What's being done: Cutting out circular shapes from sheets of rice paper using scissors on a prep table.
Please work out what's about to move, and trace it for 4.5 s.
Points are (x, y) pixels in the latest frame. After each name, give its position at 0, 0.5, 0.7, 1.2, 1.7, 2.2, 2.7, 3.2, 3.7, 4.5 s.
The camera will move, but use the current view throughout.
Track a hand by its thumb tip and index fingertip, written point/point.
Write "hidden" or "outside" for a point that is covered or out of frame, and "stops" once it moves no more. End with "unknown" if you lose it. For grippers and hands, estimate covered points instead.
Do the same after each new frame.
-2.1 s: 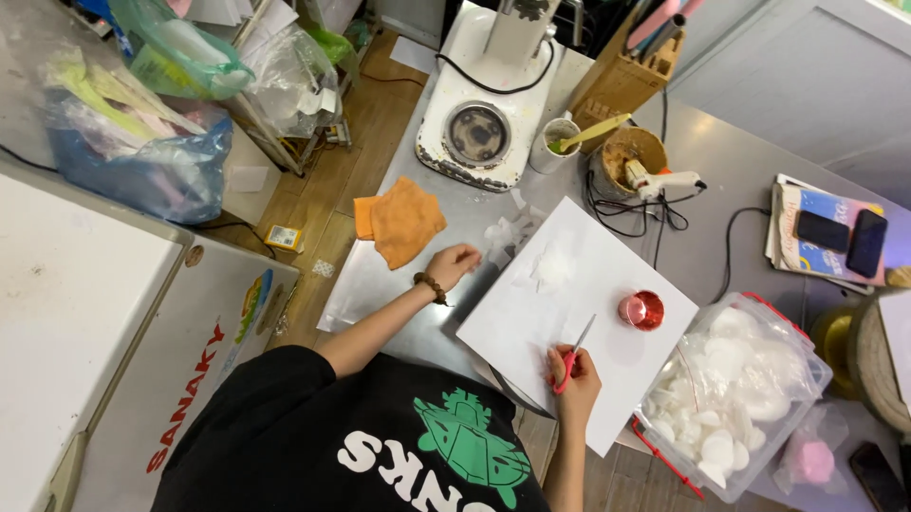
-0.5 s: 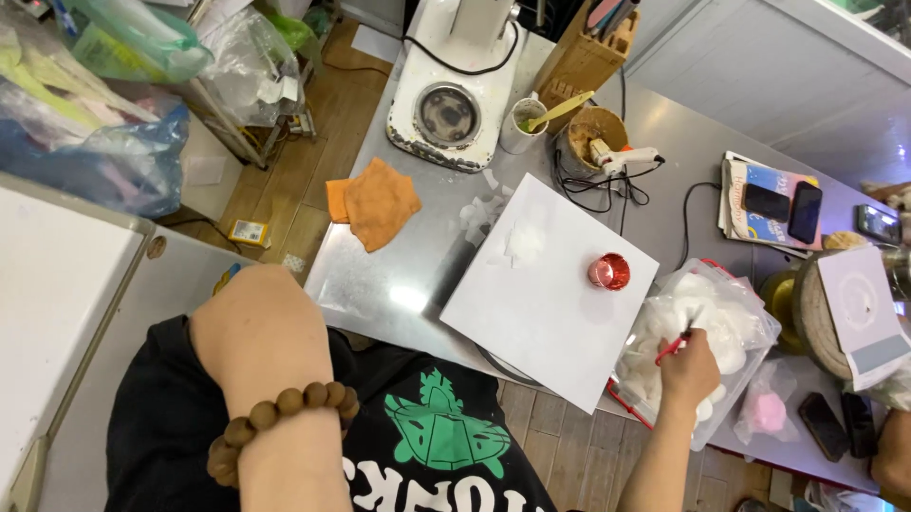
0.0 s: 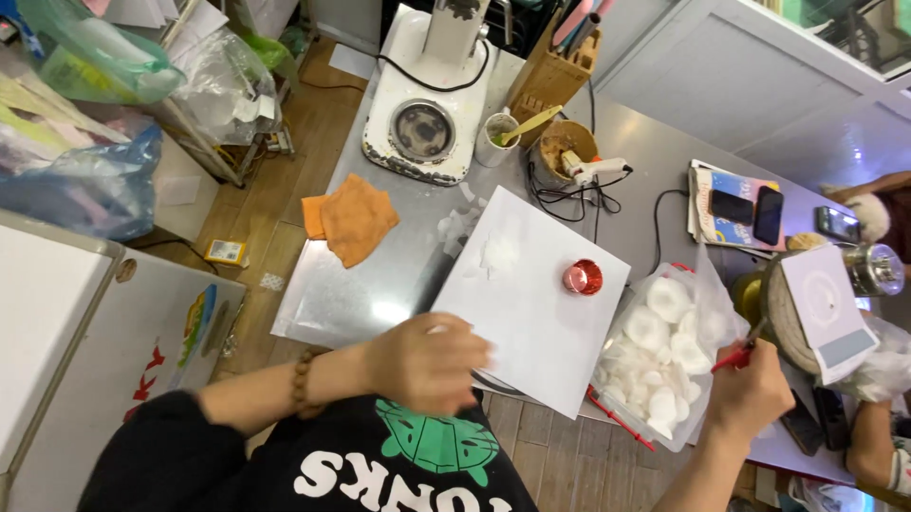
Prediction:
red-handled scissors: (743, 351) (570, 322) (471, 335) (495, 273) (517, 266) (526, 268) (546, 272) (535, 272) (520, 278) (592, 309)
clear zip bag: (716, 302) (522, 243) (406, 246) (401, 280) (420, 276) (435, 272) (432, 256) (425, 268) (416, 267) (532, 263)
stack of white rice paper pieces: hidden hidden hidden (431, 303) (454, 291) (468, 289) (490, 266) (480, 272) (466, 275) (478, 272)
left hand: (471, 396)/(457, 374) (470, 351)/(450, 251) (409, 269)/(397, 205) (380, 284)/(373, 234) (403, 312)/(429, 278) (439, 305)/(436, 290) (448, 288)/(458, 264) (441, 268)/(449, 251) (461, 277)/(463, 257) (481, 292)/(475, 277)
right hand: (742, 351)/(742, 359) (572, 288)/(571, 308) (464, 301)/(472, 308) (475, 275)/(474, 260) (485, 265)/(497, 254) (492, 272)/(502, 261) (519, 274)/(520, 258) (505, 280)/(513, 263) (489, 281)/(499, 267) (561, 296)/(575, 291)

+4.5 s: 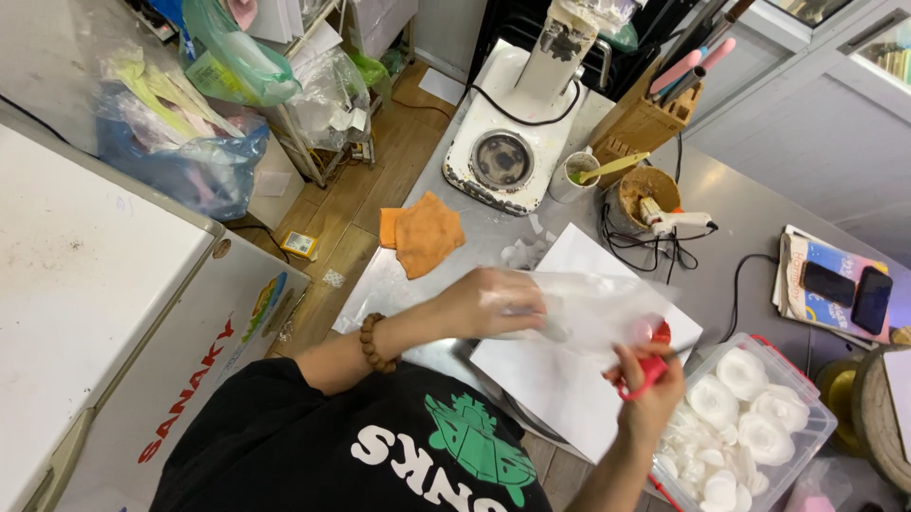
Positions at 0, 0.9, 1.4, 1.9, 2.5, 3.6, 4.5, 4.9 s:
red-handled scissors: (649, 370) (725, 453) (765, 498) (562, 346) (601, 329) (546, 307) (542, 306) (568, 329)
clear zip bag: (598, 310) (734, 412) stops
stack of white rice paper pieces: (548, 310) (501, 299) (528, 333) (520, 333) stops
translucent rice paper piece: hidden hidden hidden hidden (553, 307) (565, 270) (557, 285) hidden
left hand: (540, 329)/(537, 313) (493, 304)/(493, 291) (528, 343)/(538, 325) (547, 243)/(550, 241) (538, 309)/(534, 302) (558, 266)/(556, 270) (546, 282)/(542, 286) (491, 248)/(487, 250)

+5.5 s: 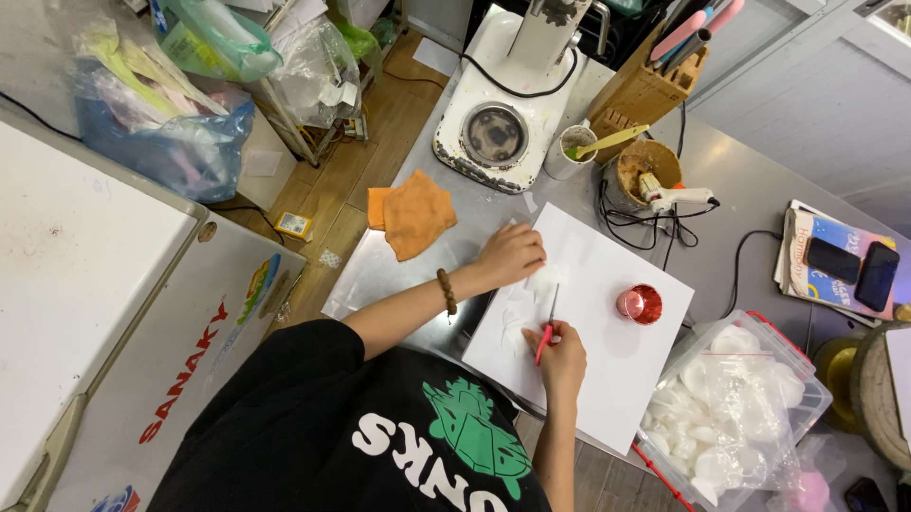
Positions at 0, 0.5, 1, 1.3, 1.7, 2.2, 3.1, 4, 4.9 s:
red-handled scissors: (548, 327) (593, 302) (591, 295) (591, 296) (548, 302) (550, 302) (550, 299) (583, 321) (581, 335)
stack of white rice paper pieces: (515, 329) (515, 329) (515, 329) (515, 329) (515, 329) (515, 329) (515, 329) (515, 329) (532, 310)
translucent rice paper piece: (547, 274) (566, 294) (560, 279) (562, 273) (577, 259) (580, 260) (570, 269) hidden hidden
left hand: (540, 262)/(538, 257) (556, 309)/(547, 301) (548, 280)/(556, 269) (548, 279)/(545, 276) (564, 261)/(560, 260) (566, 264)/(561, 264) (556, 271)/(554, 271) (487, 242)/(478, 242) (529, 316)/(535, 296)
right hand: (525, 330)/(549, 329) (570, 295)/(582, 297) (564, 289)/(580, 288) (568, 289)/(581, 288) (532, 308)/(536, 292) (531, 303)/(539, 289) (534, 297)/(537, 287) (567, 311)/(567, 310) (565, 326)/(566, 325)

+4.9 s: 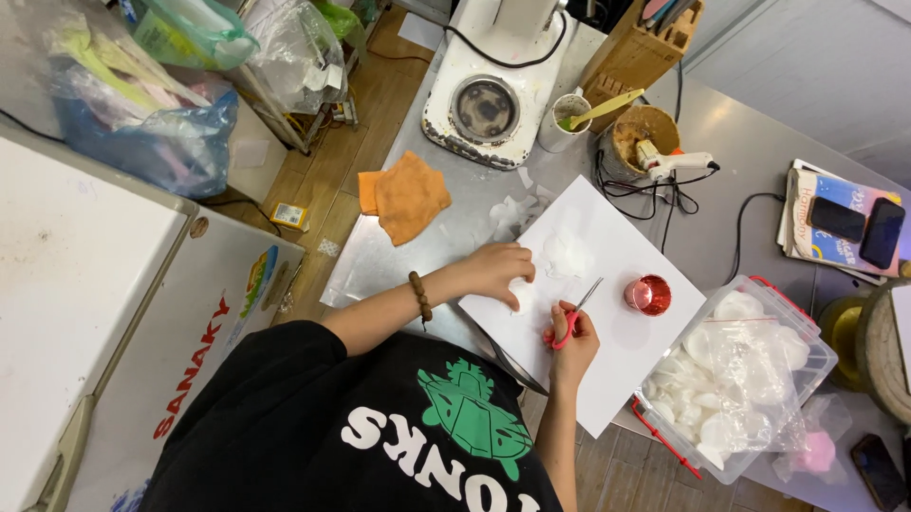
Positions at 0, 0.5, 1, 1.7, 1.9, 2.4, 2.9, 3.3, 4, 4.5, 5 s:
red-handled scissors: (574, 314) (547, 296) (542, 294) (546, 293) (562, 296) (558, 296) (574, 288) (575, 291) (585, 300) (593, 297) (580, 291)
translucent rice paper piece: hidden (526, 285) (521, 289) (529, 289) (534, 285) (537, 285) (543, 270) (544, 285) (550, 286) (554, 282) (544, 278)
left hand: (520, 300)/(525, 280) (516, 289)/(522, 271) (507, 288)/(509, 275) (518, 280)/(521, 276) (524, 277)/(521, 268) (529, 292)/(526, 277) (536, 282)/(548, 254) (539, 286)/(561, 266) (544, 291)/(564, 270) (548, 284)/(569, 262) (543, 282)/(556, 262)
right hand: (557, 307)/(559, 306) (525, 301)/(540, 294) (520, 301)/(534, 294) (522, 295)/(541, 288) (535, 294)/(554, 287) (535, 298)/(551, 289) (557, 286)/(557, 281) (552, 290)/(560, 283) (563, 306)/(571, 283) (568, 301)/(579, 284) (556, 291)/(563, 280)

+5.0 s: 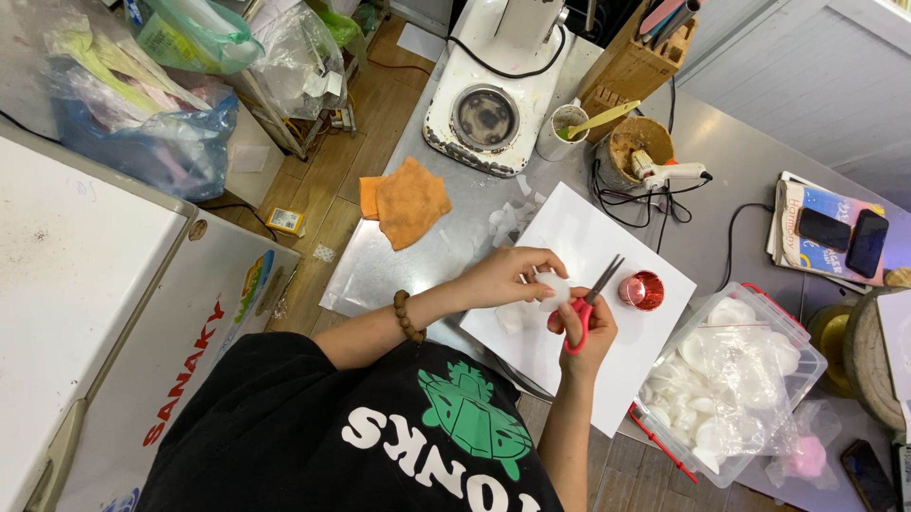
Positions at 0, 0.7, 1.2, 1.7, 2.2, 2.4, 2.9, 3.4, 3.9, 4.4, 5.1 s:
red-handled scissors: (587, 304) (607, 306) (597, 306) (582, 299) (583, 297) (585, 297) (587, 297) (586, 296) (544, 290) (545, 291) (540, 284)
translucent rice paper piece: (552, 290) (566, 294) (563, 288) (557, 272) (553, 273) (554, 272) (556, 274) (554, 265) (567, 248) (569, 249) (552, 262)
left hand: (551, 294)/(565, 275) (520, 269)/(517, 266) (505, 249)/(503, 233) (548, 282)/(541, 270) (545, 280)/(540, 266) (545, 281)/(541, 267) (544, 277)/(547, 267) (544, 267)/(545, 257) (554, 248)/(553, 242) (556, 251)/(554, 244) (541, 260)/(542, 256)
right hand: (563, 303)/(570, 293) (581, 299)/(597, 296) (577, 296)/(589, 293) (563, 285)/(575, 284) (564, 285)/(578, 281) (564, 285)/(579, 282) (565, 286)/(582, 283) (570, 285)/(577, 280) (527, 290)/(536, 272) (523, 291)/(535, 274) (520, 281)/(528, 272)

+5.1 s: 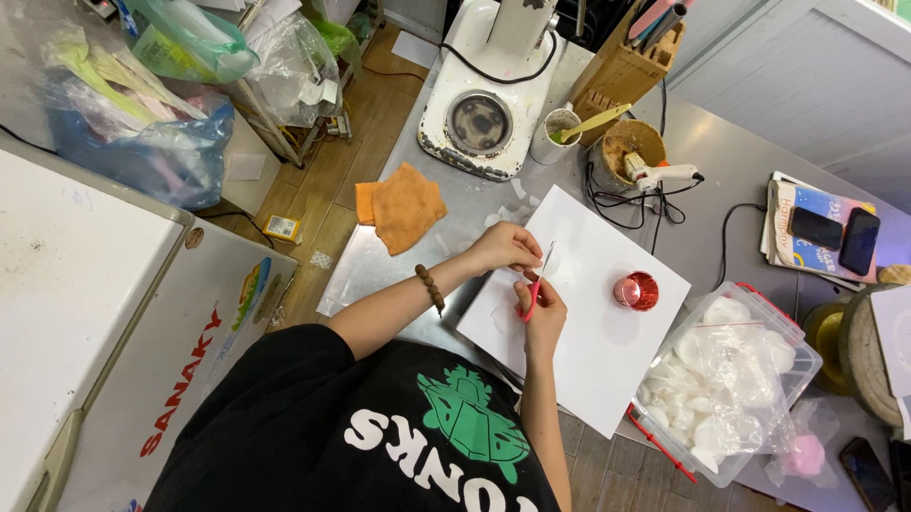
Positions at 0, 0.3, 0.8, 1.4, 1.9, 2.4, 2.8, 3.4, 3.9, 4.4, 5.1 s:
red-handled scissors: (537, 284) (546, 290) (529, 308) (559, 307) (538, 305) (536, 297) (534, 294) (534, 292) (541, 288) (556, 285) (575, 308)
translucent rice paper piece: hidden hidden hidden (523, 312) (533, 247) (544, 243) (545, 246) (546, 246) (553, 256) hidden hidden
left hand: (537, 261)/(538, 257) (530, 248)/(531, 243) (487, 241)/(484, 234) (510, 306)/(508, 290) (523, 243)/(533, 231) (541, 228)/(535, 220) (543, 229)/(537, 220) (544, 229)/(539, 221) (554, 239)/(549, 232) (547, 228)/(544, 222) (489, 235)/(489, 215)
right hand: (517, 282)/(524, 274) (527, 285)/(532, 283) (507, 315)/(529, 307) (537, 305)/(548, 306) (521, 315)/(522, 297) (517, 304)/(520, 289) (515, 301)/(519, 285) (511, 301)/(518, 287) (518, 293)/(526, 281) (541, 279)/(539, 280) (557, 303)/(562, 300)

